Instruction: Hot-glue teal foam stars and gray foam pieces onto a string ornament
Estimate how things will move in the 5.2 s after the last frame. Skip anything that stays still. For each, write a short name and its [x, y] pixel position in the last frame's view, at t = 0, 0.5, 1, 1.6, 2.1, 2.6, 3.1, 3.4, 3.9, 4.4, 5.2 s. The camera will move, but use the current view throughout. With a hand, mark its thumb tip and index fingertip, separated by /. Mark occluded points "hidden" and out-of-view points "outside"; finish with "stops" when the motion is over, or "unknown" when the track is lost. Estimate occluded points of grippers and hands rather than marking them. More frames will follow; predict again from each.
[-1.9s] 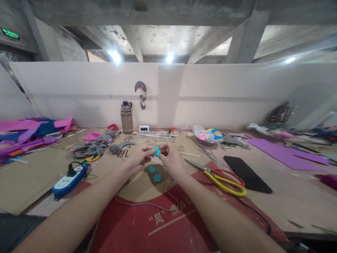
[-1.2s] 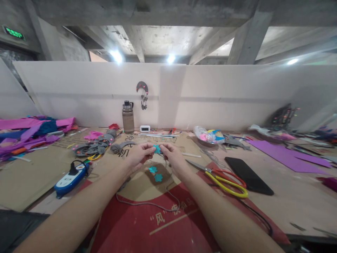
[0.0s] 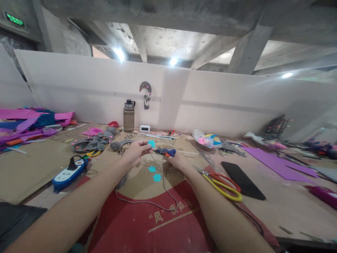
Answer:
blue hot glue gun: [167, 152] [178, 136] [167, 138] [165, 140] [165, 140] [165, 141] [165, 141] [165, 140] [165, 140] [165, 140] [172, 138]
right hand: [168, 158]/[170, 159] [174, 146]/[174, 141] [163, 146]/[163, 145] [162, 149]/[162, 144] stops

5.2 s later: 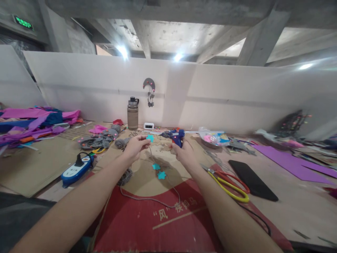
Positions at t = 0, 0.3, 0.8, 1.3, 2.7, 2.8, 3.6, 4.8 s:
teal foam star: [150, 138] [157, 138] [163, 145] [164, 147] [159, 139] [157, 137] [156, 138] [162, 147]
blue hot glue gun: [176, 136] [175, 148] [188, 150] [188, 150] [188, 150] [188, 150] hidden hidden
left hand: [152, 140]/[150, 138] [157, 141]/[154, 138] [162, 146]/[162, 143] [165, 149]/[165, 148] [160, 142]/[160, 140] [158, 140]/[158, 138] [157, 141]/[155, 139] [163, 148]/[162, 150]
right hand: [173, 142]/[173, 139] [177, 149]/[181, 151] [163, 145]/[160, 144] [162, 146]/[162, 150] [166, 148]/[168, 144] [165, 147]/[167, 143] [166, 145]/[166, 146] [166, 144]/[167, 145]

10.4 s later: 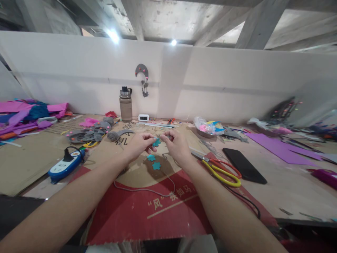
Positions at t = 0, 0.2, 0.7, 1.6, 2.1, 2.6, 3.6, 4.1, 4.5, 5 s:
teal foam star: [156, 143] [157, 144] [158, 145] [158, 144] [158, 143] [157, 141] [161, 148] [162, 148] [160, 148] [162, 145]
left hand: [158, 139]/[157, 143] [159, 140]/[158, 143] [159, 142]/[160, 145] [160, 140]/[159, 143] [160, 139]/[158, 143] [158, 137]/[157, 140] [163, 144]/[161, 147] stops
right hand: [163, 135]/[162, 137] [163, 134]/[162, 137] [162, 135]/[162, 137] [164, 133]/[167, 141] [165, 132]/[170, 143] [163, 134]/[165, 144] [165, 132]/[171, 142] stops

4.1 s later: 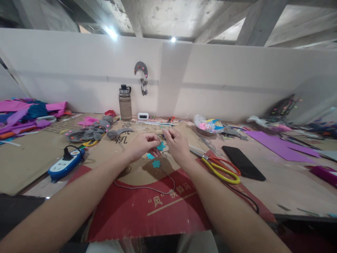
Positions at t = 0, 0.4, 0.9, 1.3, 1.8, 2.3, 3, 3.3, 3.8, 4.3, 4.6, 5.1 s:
teal foam star: [161, 146] [159, 146] [161, 144] [161, 144] [159, 144] [154, 140] [156, 139] stops
left hand: [163, 143]/[160, 146] [160, 142]/[157, 144] [162, 142]/[162, 141] [162, 141]/[162, 140] [162, 139]/[159, 141] [156, 135]/[154, 135] [155, 134]/[154, 134] [157, 135]/[155, 134] [156, 137]/[157, 134] [158, 134]/[156, 137] stops
right hand: [165, 129]/[170, 140] [164, 130]/[171, 141] [165, 129]/[169, 140] [165, 129]/[168, 139] [163, 130]/[168, 140] [159, 135]/[160, 136] [159, 136]/[160, 137] [159, 135]/[161, 138] [160, 135]/[161, 138] [160, 136]/[160, 138] [159, 136]/[160, 138] [160, 135]/[162, 131]

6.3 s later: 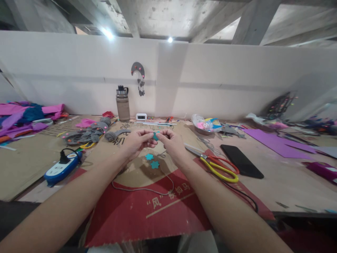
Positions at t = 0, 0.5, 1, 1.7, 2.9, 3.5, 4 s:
teal foam star: [155, 136] [155, 135] [154, 137] [155, 138] [155, 141] [150, 133] [141, 126]
left hand: [155, 134]/[155, 134] [155, 134]/[156, 133] [154, 135]/[153, 135] [154, 135]/[155, 134] [154, 140]/[155, 140] [151, 131]/[149, 132] [139, 123]/[138, 124]
right hand: [157, 133]/[159, 136] [158, 132]/[159, 136] [156, 134]/[158, 137] [155, 135]/[157, 137] [157, 136]/[156, 137] [153, 139]/[150, 140] [169, 140]/[175, 143]

